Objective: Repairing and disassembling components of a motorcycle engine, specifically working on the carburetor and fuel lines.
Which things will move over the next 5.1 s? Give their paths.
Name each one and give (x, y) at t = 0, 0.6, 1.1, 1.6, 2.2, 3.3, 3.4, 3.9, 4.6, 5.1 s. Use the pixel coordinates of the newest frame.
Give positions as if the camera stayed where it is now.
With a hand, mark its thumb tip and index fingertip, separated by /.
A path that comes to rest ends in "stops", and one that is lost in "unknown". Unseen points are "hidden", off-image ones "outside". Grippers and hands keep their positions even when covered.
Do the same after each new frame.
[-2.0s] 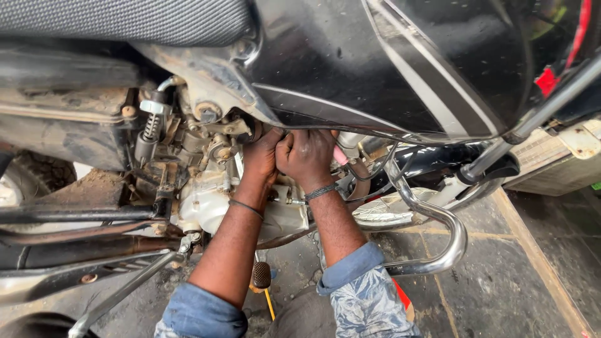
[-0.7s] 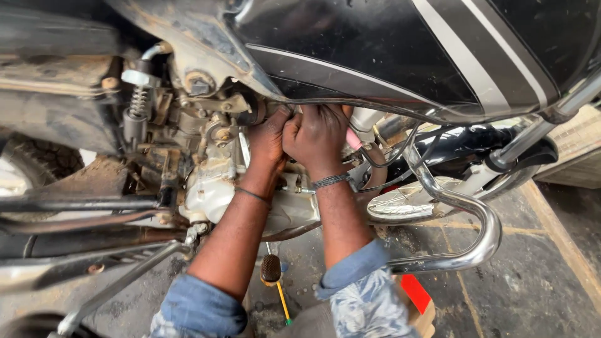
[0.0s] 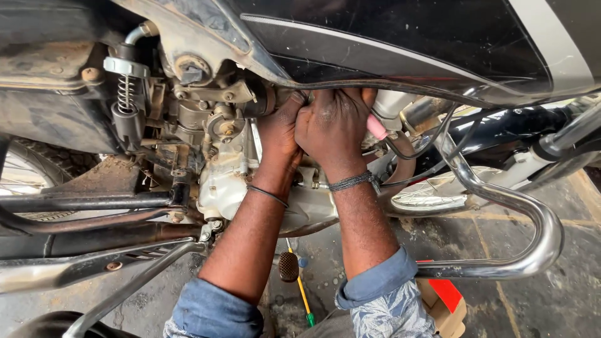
left hand: (303, 90)/(297, 79) (299, 90)/(294, 74) (298, 89)/(295, 67) (300, 81)/(296, 63) (298, 84)/(294, 66) (206, 128)/(172, 96) (207, 127)/(171, 92) (215, 142)/(199, 120) (295, 106)/(291, 82) (298, 107)/(298, 89)
right hand: (313, 102)/(318, 70) (313, 101)/(316, 64) (313, 95)/(317, 69) (312, 95)/(315, 65) (312, 98)/(312, 76) (315, 142)/(317, 124) (314, 128)/(318, 113) (304, 109)/(312, 94) (305, 103)/(309, 96) (307, 111)/(305, 100)

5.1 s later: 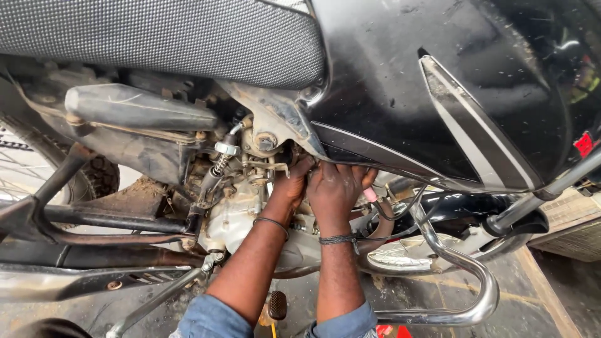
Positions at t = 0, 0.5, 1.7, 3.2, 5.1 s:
left hand: (312, 160)/(313, 148) (315, 157)/(316, 147) (313, 162)/(314, 152) (303, 151)/(291, 137) (320, 158)/(309, 145)
right hand: (321, 164)/(321, 156) (324, 164)/(320, 153) (324, 161)/(321, 160) (487, 275)/(488, 264) unknown

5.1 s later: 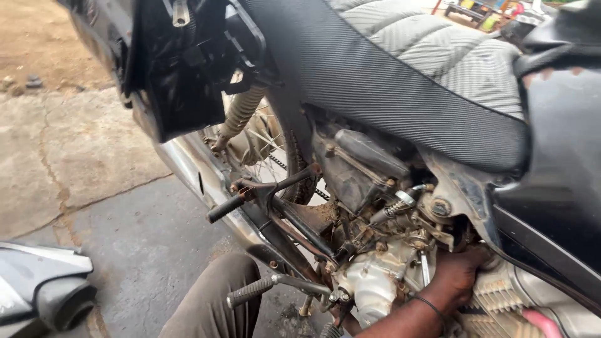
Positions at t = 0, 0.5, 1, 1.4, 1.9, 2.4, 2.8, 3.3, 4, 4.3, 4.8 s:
left hand: (489, 250)/(483, 232) (491, 254)/(488, 238) (461, 266)/(466, 258) (473, 238)/(468, 221) (476, 239)/(475, 226) (478, 238)/(475, 224) (485, 239)/(480, 221) (487, 237)/(481, 219) (485, 235)/(478, 217) (485, 235)/(480, 220) (490, 235)/(484, 218)

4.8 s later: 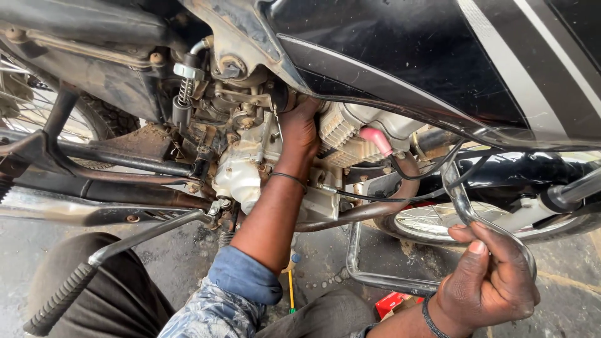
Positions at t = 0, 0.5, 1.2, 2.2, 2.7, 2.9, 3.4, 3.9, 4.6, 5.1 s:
left hand: (320, 89)/(309, 73) (316, 89)/(306, 76) (316, 92)/(304, 77) (315, 94)/(306, 84) (316, 96)/(306, 81) (312, 98)/(300, 83) (299, 127)/(289, 110) (296, 194)/(289, 160) (185, 125)/(174, 24) unknown
right hand: (481, 239)/(478, 227) (477, 236)/(474, 224) (472, 234)/(470, 223) (466, 235)/(464, 224) (459, 232)/(460, 220) (455, 229)/(454, 222) (432, 211)/(431, 202) (415, 203)/(415, 193) (325, 92)/(309, 80) outside

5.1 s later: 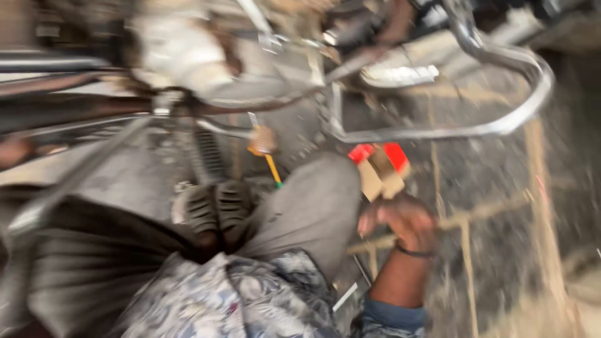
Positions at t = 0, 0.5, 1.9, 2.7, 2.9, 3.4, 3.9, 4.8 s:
yellow screwdriver with green handle: (271, 166) (271, 166) (237, 162) (131, 122) (104, 131) (105, 125) (96, 126) (119, 136)
right hand: (416, 242)/(383, 214) (291, 170)/(288, 174) (271, 245)/(252, 213) (174, 213)/(163, 178) (156, 212)/(146, 177) (152, 210)/(139, 176) (139, 214)/(129, 178) (135, 203)/(146, 182)

